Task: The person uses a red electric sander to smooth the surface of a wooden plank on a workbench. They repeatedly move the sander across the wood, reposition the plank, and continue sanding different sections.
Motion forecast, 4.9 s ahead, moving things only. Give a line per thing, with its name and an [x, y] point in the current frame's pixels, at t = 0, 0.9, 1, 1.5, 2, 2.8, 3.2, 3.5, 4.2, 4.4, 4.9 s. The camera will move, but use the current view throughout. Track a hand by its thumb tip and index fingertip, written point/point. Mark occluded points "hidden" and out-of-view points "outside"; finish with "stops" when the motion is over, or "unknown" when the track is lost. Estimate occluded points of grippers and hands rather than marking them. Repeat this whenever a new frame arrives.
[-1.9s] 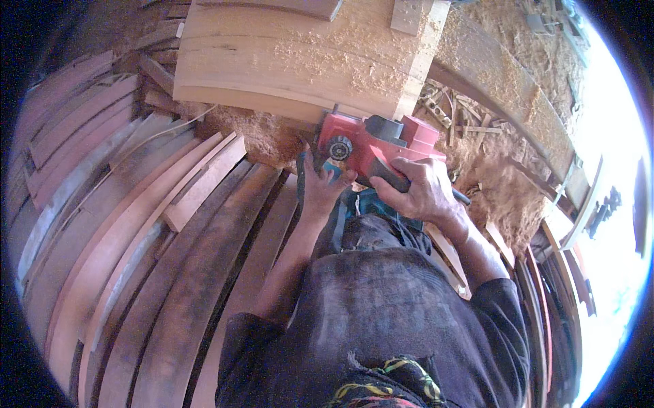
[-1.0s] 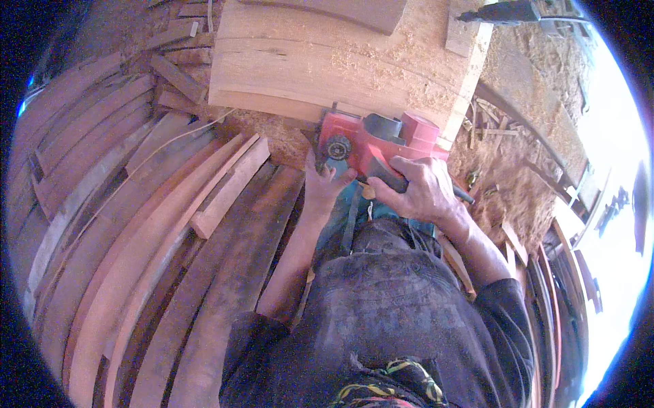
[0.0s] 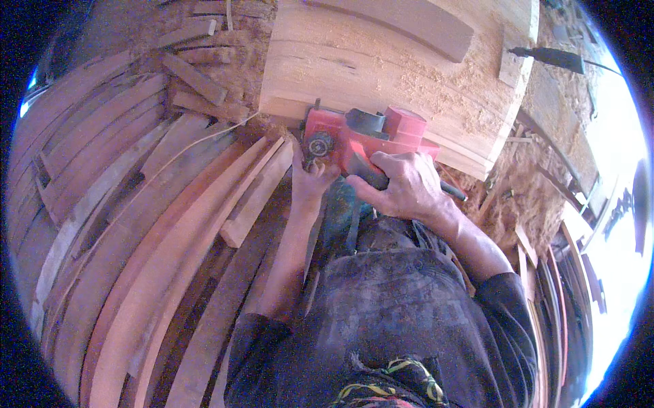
red electric planer: [366, 142] [276, 124] [269, 119] [364, 182] [467, 202] [481, 191] [477, 185] [473, 182] [453, 173] [445, 168] [413, 156]
left hand: [340, 165]/[302, 140] [258, 151]/[240, 136] [244, 152]/[229, 137] [305, 194]/[295, 174] [428, 209]/[410, 177] [454, 205]/[412, 168] [449, 201]/[405, 165] [446, 199]/[401, 163] [424, 189]/[385, 156] [418, 187]/[377, 152] [383, 176]/[344, 144]
right hand: [356, 182]/[378, 173] [243, 166]/[275, 149] [224, 166]/[259, 147] [339, 236]/[369, 217] [466, 248]/[478, 236] [490, 223]/[499, 222] [487, 220]/[497, 218] [481, 218]/[493, 218] [458, 208]/[471, 205] [447, 204]/[463, 202] [415, 194]/[431, 189]

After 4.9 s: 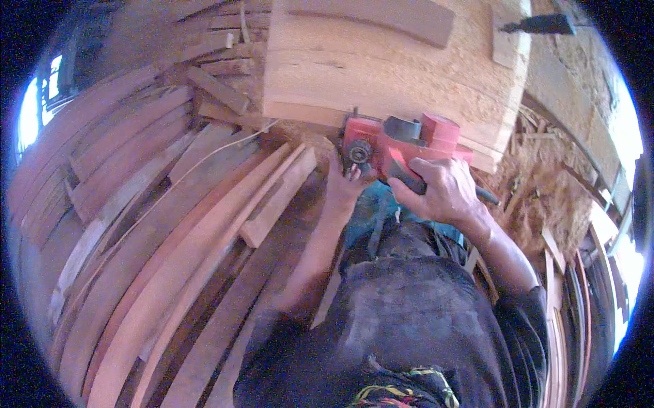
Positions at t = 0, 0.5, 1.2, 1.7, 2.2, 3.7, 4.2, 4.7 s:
red electric planer: [404, 149] [373, 141] [321, 133] [266, 132] [369, 186] [477, 176] [471, 174] [456, 167]
left hand: [377, 172]/[344, 144] [347, 167]/[316, 139] [298, 155]/[284, 136] [265, 162]/[255, 145] [337, 194]/[323, 171] [449, 194]/[401, 160] [438, 187]/[401, 160] [427, 186]/[388, 154]
right hand: [396, 185]/[417, 180] [359, 175]/[384, 170] [293, 170]/[322, 161] [224, 175]/[254, 154] [336, 237]/[368, 217] [481, 216]/[497, 215] [474, 214]/[491, 212] [453, 208]/[476, 206]

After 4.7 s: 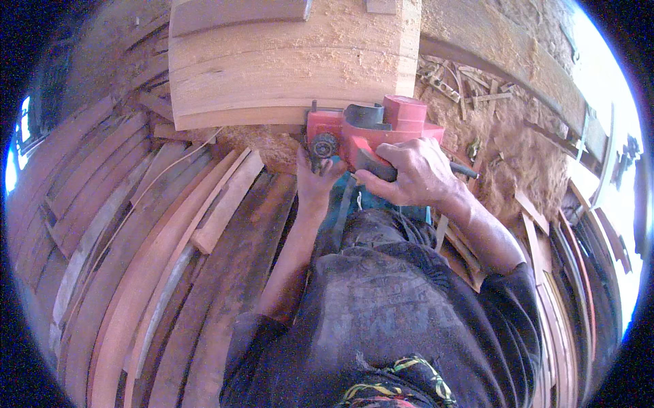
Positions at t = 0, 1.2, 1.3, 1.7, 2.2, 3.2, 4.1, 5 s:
red electric planer: [371, 136] [293, 129] [287, 129] [263, 128] [246, 128] [197, 146] [403, 202] [441, 200]
left hand: [346, 161]/[310, 139] [277, 154]/[252, 137] [271, 153]/[248, 136] [252, 151]/[236, 136] [234, 148]/[224, 136] [203, 173]/[205, 159] [279, 122]/[288, 118] [300, 123]/[306, 127]
right hand: [363, 177]/[394, 170] [273, 167]/[301, 158] [268, 167]/[295, 158] [240, 164]/[266, 155] [219, 163]/[244, 153] [157, 191]/[181, 171] [372, 231]/[397, 227] [433, 213]/[436, 212]

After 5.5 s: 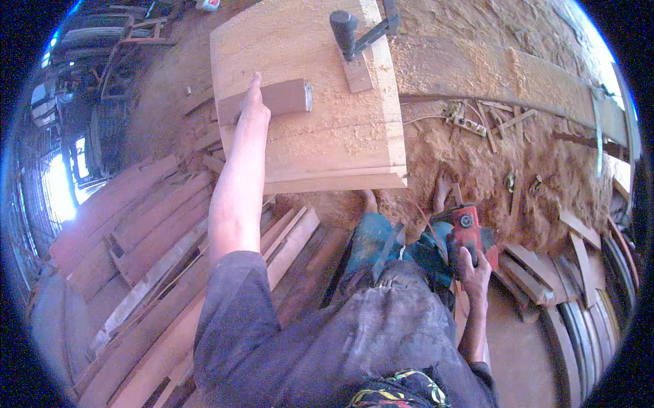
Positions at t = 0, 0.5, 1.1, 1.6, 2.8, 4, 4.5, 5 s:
red electric planer: [471, 238] [475, 235] [465, 234] [466, 235] [469, 232] [492, 227] [480, 238] [471, 236]
short flat wooden block: [266, 101] [280, 123] [262, 243] [290, 201] [293, 203] [338, 205] [329, 211] [354, 199]
left hand: [254, 80]/[240, 107] [280, 128]/[266, 107] [228, 241]/[264, 209] [259, 193]/[270, 186] [261, 199]/[277, 193] [296, 195]/[303, 188] [305, 195]/[314, 185] [321, 192]/[336, 181]
right hand: [463, 249]/[463, 251] [470, 243]/[469, 246] [461, 243]/[464, 241] [457, 247]/[463, 245] [461, 240]/[466, 242] [485, 231]/[485, 236] [473, 241]/[475, 241] [457, 239]/[467, 236]

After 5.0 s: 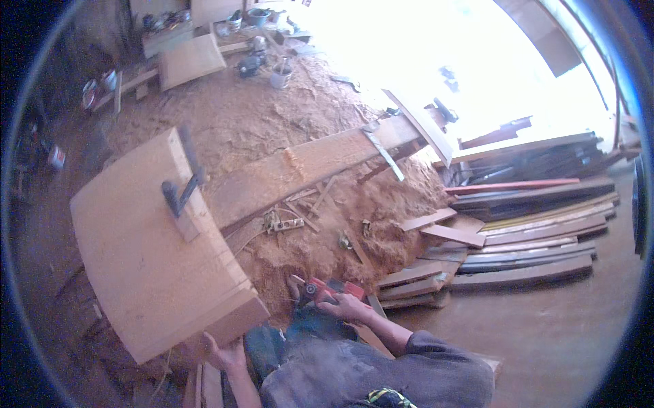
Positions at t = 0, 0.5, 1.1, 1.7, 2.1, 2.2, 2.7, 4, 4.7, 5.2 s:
red electric planer: [329, 298] [309, 302] [302, 310] [260, 320] [253, 317] [253, 317] [256, 318] hidden hidden [254, 340]
short flat wooden block: [227, 327] [219, 338] [224, 332] [175, 358] [183, 350] [182, 350] [187, 345] [196, 329] [207, 327] [140, 386]
left hand: [202, 336]/[208, 323] [216, 334]/[223, 321] [215, 333]/[220, 323] [172, 351]/[178, 344] [175, 348]/[180, 340] [173, 349]/[177, 340] [174, 345]/[178, 336] [173, 346]/[171, 333] [192, 338]/[202, 330] [163, 380]/[160, 375]
right hand: [320, 307]/[328, 300] [308, 316]/[313, 306] [293, 324]/[302, 307] [268, 344]/[272, 328] [255, 341]/[258, 324] [255, 340]/[258, 326] [256, 344]/[260, 327] [256, 348]/[257, 332] [253, 356]/[251, 341] [257, 363]/[258, 347]

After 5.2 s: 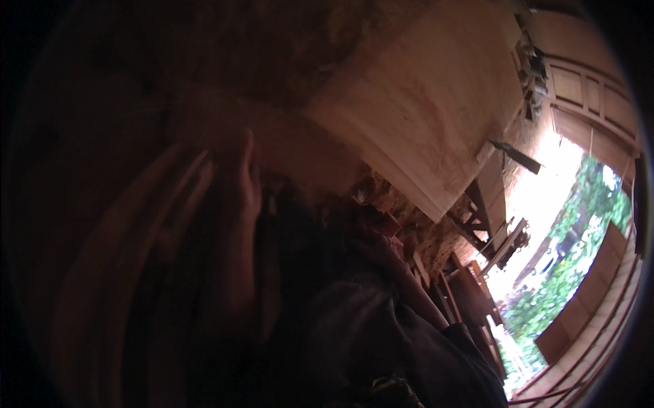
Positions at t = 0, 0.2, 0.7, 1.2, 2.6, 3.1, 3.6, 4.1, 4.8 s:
red electric planer: [374, 226] [377, 227] [392, 238] [404, 254] [424, 246] [436, 228] [436, 224] [428, 219] [420, 214]
short flat wooden block: [268, 138] [373, 54] [450, 77] [479, 137] [479, 137] hidden hidden hidden hidden
left hand: [254, 145]/[243, 128] [304, 67]/[304, 28] [406, 31]/[380, 19] [390, 194]/[376, 160] [397, 249]/[372, 224] [421, 235]/[389, 205] [424, 231]/[389, 202] [408, 224]/[377, 194] [396, 219]/[362, 190]
right hand: [353, 242]/[357, 227] [364, 239]/[369, 228] [388, 245]/[384, 244] [411, 252]/[401, 253] [430, 275]/[432, 267] [438, 252]/[441, 244] [437, 247]/[439, 241] [432, 246]/[435, 238] [426, 243]/[430, 237]

